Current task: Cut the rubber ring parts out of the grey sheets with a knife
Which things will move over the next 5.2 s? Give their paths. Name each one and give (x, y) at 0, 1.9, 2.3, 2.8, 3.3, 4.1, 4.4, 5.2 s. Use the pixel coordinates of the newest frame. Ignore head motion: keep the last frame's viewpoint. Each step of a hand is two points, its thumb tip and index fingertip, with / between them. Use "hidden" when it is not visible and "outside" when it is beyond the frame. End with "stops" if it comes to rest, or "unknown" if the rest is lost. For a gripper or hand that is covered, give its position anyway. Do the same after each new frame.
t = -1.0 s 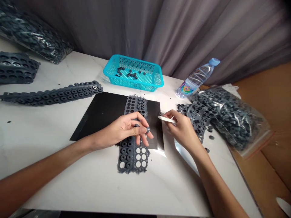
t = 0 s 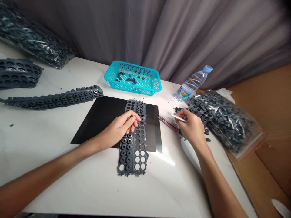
white pen-style craft knife: (179, 118) (160, 125) (179, 132) (168, 128) (169, 124) (168, 128) (167, 129) (166, 131)
left hand: (137, 117)/(140, 122) (128, 71)/(129, 69) (145, 98)/(145, 98) (139, 124)/(144, 118) (140, 121)/(143, 119) (139, 124)/(142, 122) (139, 125)/(142, 123) (139, 126)/(142, 124)
right hand: (174, 115)/(177, 119) (160, 116)/(157, 122) (171, 117)/(155, 118) (148, 120)/(149, 122) (148, 119)/(149, 122) (149, 124)/(149, 124) (148, 124)/(148, 125) (147, 126)/(148, 127)

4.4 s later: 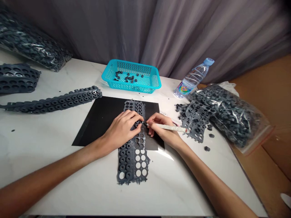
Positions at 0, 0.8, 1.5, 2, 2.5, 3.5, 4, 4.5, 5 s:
white pen-style craft knife: (168, 127) (167, 129) (167, 131) (168, 132) (168, 136) (168, 132) (168, 134) (168, 137) (173, 131)
right hand: (148, 123)/(149, 124) (148, 124)/(149, 126) (148, 127)/(148, 128) (149, 127)/(149, 128) (148, 128)/(149, 131) (149, 128)/(148, 128) (148, 128)/(149, 130) (148, 129)/(149, 131) (150, 125)/(150, 125)

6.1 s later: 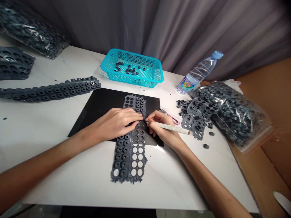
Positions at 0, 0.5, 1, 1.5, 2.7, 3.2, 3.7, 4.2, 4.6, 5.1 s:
white pen-style craft knife: (170, 127) (169, 127) (168, 130) (170, 129) (166, 129) (167, 131) (166, 131) (166, 131) (164, 133) (171, 132)
few small dark rubber rings: hidden hidden hidden (134, 100) hidden hidden hidden hidden (126, 86) hidden
left hand: (137, 122)/(144, 118) (137, 121)/(145, 118) (142, 119)/(143, 120) (136, 97)/(135, 99) (138, 119)/(141, 119) (138, 117)/(140, 118) (139, 118)/(140, 118) (135, 120)/(137, 123) (126, 87)/(125, 89) (130, 105)/(125, 110)

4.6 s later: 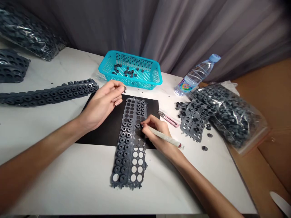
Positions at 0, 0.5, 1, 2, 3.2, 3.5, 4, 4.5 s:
white pen-style craft knife: (164, 137) (170, 136) (168, 136) (167, 136) (167, 141) (166, 141) (167, 135) (167, 135)
left hand: (125, 91)/(124, 93) (129, 109)/(124, 114) (139, 116)/(138, 123) (138, 127)/(140, 125) (137, 127)/(138, 129) (140, 122)/(137, 125) (138, 126)/(140, 124) (137, 125)/(140, 124)
right hand: (144, 127)/(144, 129) (147, 129)/(146, 129) (146, 130)/(144, 128) (145, 129)/(144, 128) (145, 131)/(148, 134) (145, 130)/(146, 133) (145, 129)/(145, 128) (144, 129)/(144, 128)

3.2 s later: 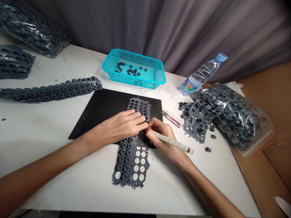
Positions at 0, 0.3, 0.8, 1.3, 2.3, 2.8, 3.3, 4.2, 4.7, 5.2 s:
white pen-style craft knife: (170, 141) (169, 141) (170, 135) (170, 135) (170, 138) (178, 133) (171, 148) (170, 138) (170, 137) (163, 140)
few small dark rubber rings: hidden hidden hidden hidden hidden (132, 115) (140, 125) (143, 126) stops
left hand: (140, 126)/(140, 128) (142, 121)/(139, 124) (140, 125)/(143, 123) (140, 124)/(142, 123) (137, 105)/(135, 108) (138, 109)/(135, 114) (144, 119)/(150, 124) (144, 113)/(156, 125) (140, 107)/(155, 122) (144, 123)/(153, 121)
right hand: (147, 130)/(150, 133) (147, 129)/(148, 132) (147, 128)/(147, 127) (147, 128)/(146, 127) (147, 130)/(146, 130) (155, 116)/(155, 119) (165, 116)/(154, 117) (167, 112)/(160, 117) (167, 113)/(160, 118) (149, 123)/(148, 121)

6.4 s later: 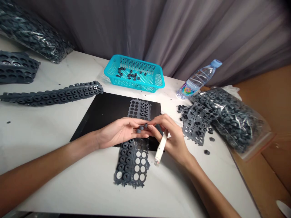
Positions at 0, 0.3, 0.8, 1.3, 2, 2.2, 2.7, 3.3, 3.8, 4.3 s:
white pen-style craft knife: (161, 147) (166, 140) (160, 127) (156, 128) (147, 155) (147, 167) (191, 132) (172, 133) (171, 134) (169, 135)
partly cut grey rubber ring sheet: (135, 142) (135, 142) (135, 142) (135, 142) (136, 146) (134, 152) stops
few small dark rubber rings: (143, 128) (140, 125) (129, 104) hidden hidden hidden hidden hidden hidden hidden
left hand: (140, 126)/(152, 125) (142, 119)/(152, 124) (134, 100)/(139, 101) (133, 68)/(137, 65) (136, 131)/(139, 113) (134, 138)/(138, 119) (146, 127)/(147, 120) (141, 128)/(145, 124) stops
right hand: (151, 125)/(148, 126) (160, 118)/(155, 119) (157, 116)/(161, 122) (158, 116)/(157, 118) (138, 147)/(142, 144) (135, 159)/(140, 154) (182, 114)/(161, 124) (150, 123)/(150, 126) (150, 127)/(150, 128) (150, 128)/(149, 128)

